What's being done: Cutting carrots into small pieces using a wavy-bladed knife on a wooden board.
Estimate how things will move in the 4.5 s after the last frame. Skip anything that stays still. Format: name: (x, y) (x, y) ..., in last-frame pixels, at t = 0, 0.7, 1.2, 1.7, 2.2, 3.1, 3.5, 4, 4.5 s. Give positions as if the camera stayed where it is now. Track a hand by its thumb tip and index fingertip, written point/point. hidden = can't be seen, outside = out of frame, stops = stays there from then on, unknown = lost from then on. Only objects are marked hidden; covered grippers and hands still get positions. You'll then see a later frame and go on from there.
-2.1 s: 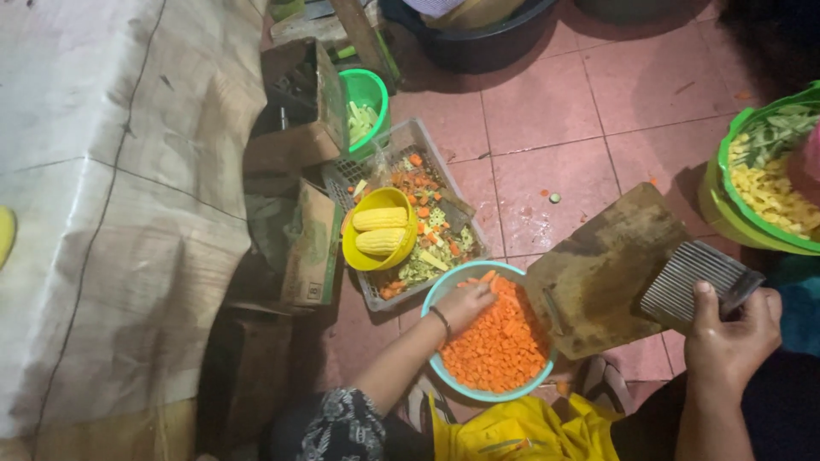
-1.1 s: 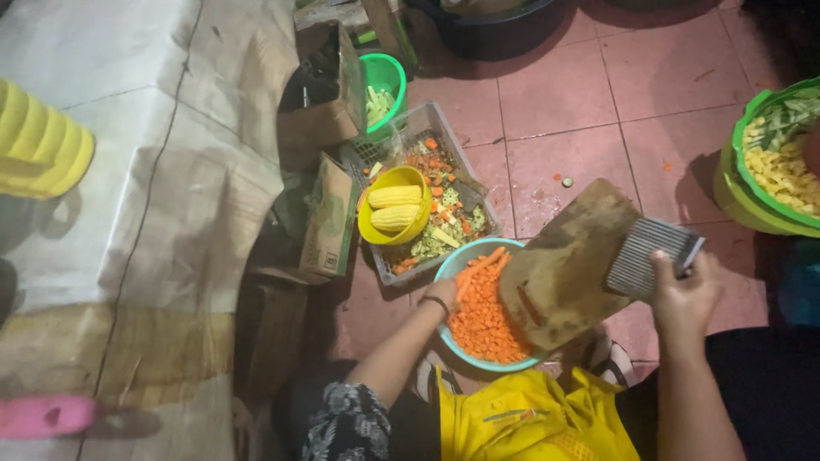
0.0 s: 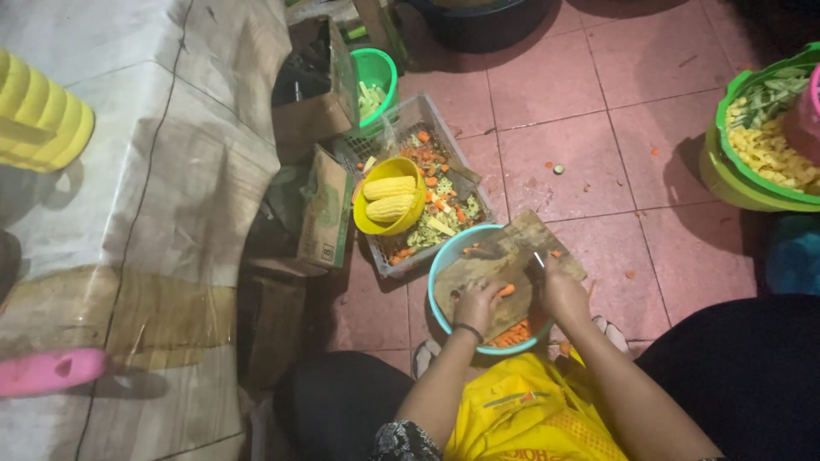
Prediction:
wavy-bladed metal knife: (537, 268) (508, 265) (526, 266) (568, 257) (500, 305) (498, 270) (524, 261) (527, 258) (504, 269)
peeled tapered carrot: (504, 292) (499, 284) (501, 289) (501, 277) (481, 274) (457, 256) (494, 251) (493, 263) (515, 260)
left hand: (500, 299)/(505, 287) (502, 292)/(506, 279) (503, 296)/(504, 279) (492, 280)/(487, 268) (472, 284)/(469, 274) (455, 269)/(450, 263) (495, 266)/(490, 261) (488, 275)/(484, 266) (500, 285)/(499, 273)
right hand: (540, 281)/(548, 266) (514, 284)/(519, 273) (527, 280)/(535, 267) (569, 263)/(582, 257) (510, 306)/(505, 299) (521, 265)/(507, 247) (535, 268)/(536, 255) (543, 265)/(544, 261) (512, 291)/(516, 272)

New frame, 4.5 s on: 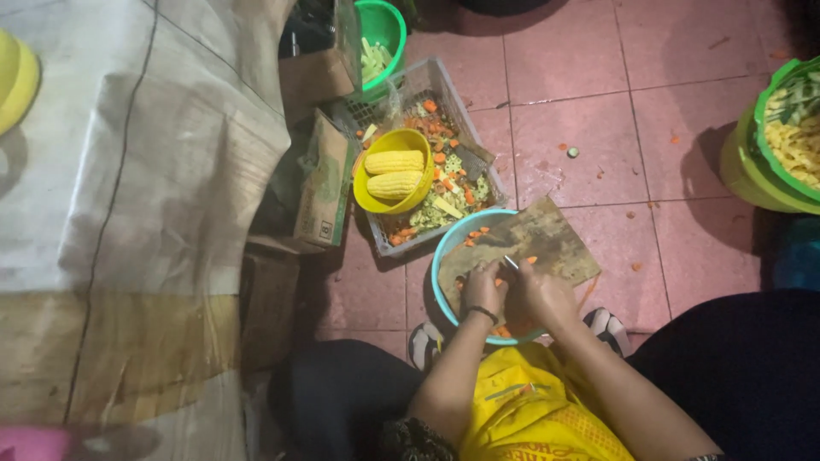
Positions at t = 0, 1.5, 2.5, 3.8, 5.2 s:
left hand: (504, 284)/(504, 271) (505, 287)/(499, 283) (512, 299)/(501, 286) (497, 285)/(495, 277) (496, 289)/(497, 286)

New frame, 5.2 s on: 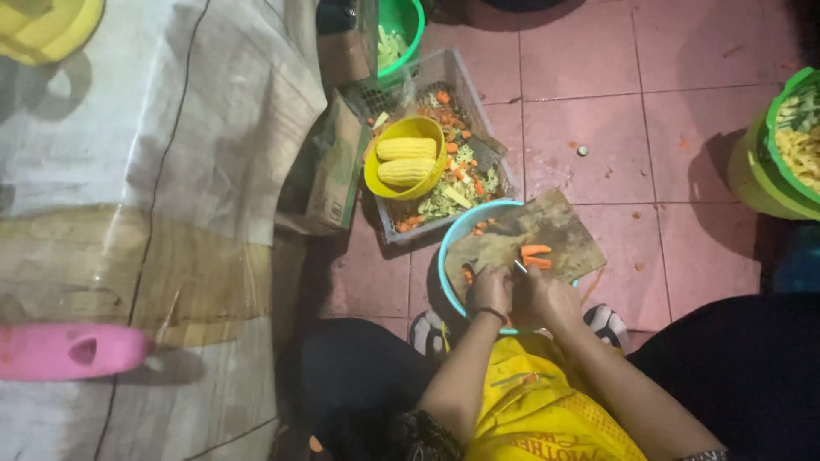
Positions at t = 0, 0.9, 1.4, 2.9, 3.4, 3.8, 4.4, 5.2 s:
wavy-bladed metal knife: (520, 271) (509, 281) (548, 264) (579, 259) (576, 258) (577, 259) (574, 264) (533, 274)
short carrot segment: (538, 262) (538, 262) (538, 262) (538, 262) (538, 262) (553, 278) (543, 274) (519, 280)
left hand: (508, 281)/(510, 278) (504, 284)/(503, 280) (522, 297)/(524, 286) (487, 270)/(487, 243) (472, 254)/(476, 236) (544, 295)/(543, 290) (531, 277)/(527, 268) (516, 279)/(508, 267)
right hand: (525, 295)/(536, 278) (522, 304)/(525, 270) (549, 277)/(562, 269) (589, 269)/(590, 257) (587, 274)/(585, 261) (587, 274)/(589, 266) (578, 278)/(582, 277) (533, 284)/(544, 280)

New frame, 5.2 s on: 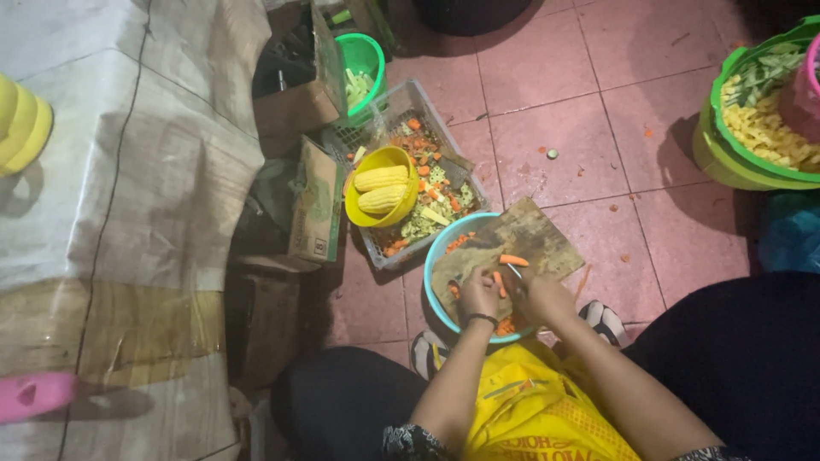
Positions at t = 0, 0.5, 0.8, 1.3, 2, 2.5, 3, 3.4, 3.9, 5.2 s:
wavy-bladed metal knife: (512, 275) (499, 274) (496, 272) (501, 270) (512, 272) (504, 271) (496, 270) (491, 275) (502, 277) (550, 249)
left hand: (498, 282)/(489, 272) (494, 286)/(491, 283) (490, 284)/(492, 279) (489, 282)/(486, 280) (500, 294)/(496, 280) (498, 290)/(497, 280) (494, 276)/(494, 270) (495, 273)/(491, 276) (491, 289)/(491, 289) (464, 240)/(455, 236)
right hand: (513, 285)/(525, 280) (501, 289)/(502, 269) (497, 292)/(507, 274) (504, 284)/(510, 266) (520, 286)/(524, 273) (513, 285)/(517, 274) (509, 286)/(514, 277) (499, 307)/(496, 274) (507, 292)/(515, 286) (550, 259)/(560, 251)

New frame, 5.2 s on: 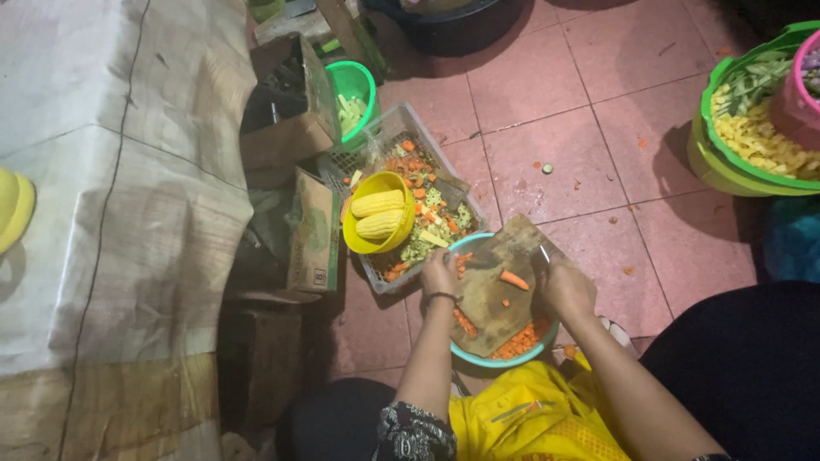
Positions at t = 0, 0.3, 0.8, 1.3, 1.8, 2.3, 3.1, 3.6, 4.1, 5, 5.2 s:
wavy-bladed metal knife: (542, 261) (541, 259) (540, 262) (536, 262) (513, 278) (507, 283) (498, 282) (503, 278) (523, 272) (512, 283) (510, 280)
peeled tapered carrot: (514, 279) (514, 279) (514, 279) (513, 280) (501, 287) (500, 299) (485, 288) (487, 285) (496, 298) stops
left hand: (457, 255)/(447, 251) (479, 287)/(466, 260) (461, 264)/(461, 261) (496, 290)/(493, 288) (493, 286)/(491, 285) (497, 294)/(492, 288) (497, 292)/(495, 283) (497, 287)/(495, 281) (493, 291)/(498, 281) (496, 301)/(491, 293) (496, 300)/(494, 292)
right hand: (543, 272)/(553, 263) (546, 272)/(553, 267) (543, 273)/(550, 269) (542, 270)/(546, 267) (515, 291)/(523, 283) (507, 290)/(519, 285) (506, 291)/(516, 285) (508, 294)/(518, 285) (522, 284)/(535, 275) (524, 289)/(528, 285) (524, 288)/(525, 283)

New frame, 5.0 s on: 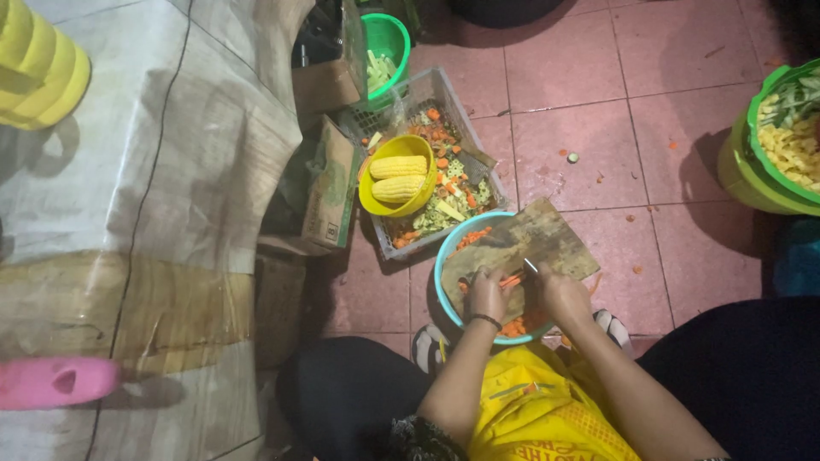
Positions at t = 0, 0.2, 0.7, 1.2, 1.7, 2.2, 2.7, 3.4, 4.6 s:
wooden cutting board: (521, 259) (521, 259) (521, 259) (521, 259) (521, 259) (521, 259) (521, 259) (509, 270) (596, 237)
wavy-bladed metal knife: (529, 271) (529, 267) (518, 266) (511, 267) (512, 282) (506, 282) (510, 280) (562, 257) (667, 244)
left hand: (510, 288)/(506, 279) (510, 287)/(509, 278) (508, 286)/(510, 279) (503, 285)/(508, 273) (502, 293)/(504, 284) (501, 286)/(501, 284) (489, 293)/(487, 290) (488, 294)/(487, 292) (459, 264)/(454, 249)
right hand: (542, 279)/(545, 276) (542, 278)/(543, 273) (531, 278)/(535, 273) (517, 285)/(524, 277) (518, 304)/(526, 291) (510, 320)/(521, 291) (524, 293)/(525, 286) (564, 254)/(578, 252) (672, 239)/(692, 235)

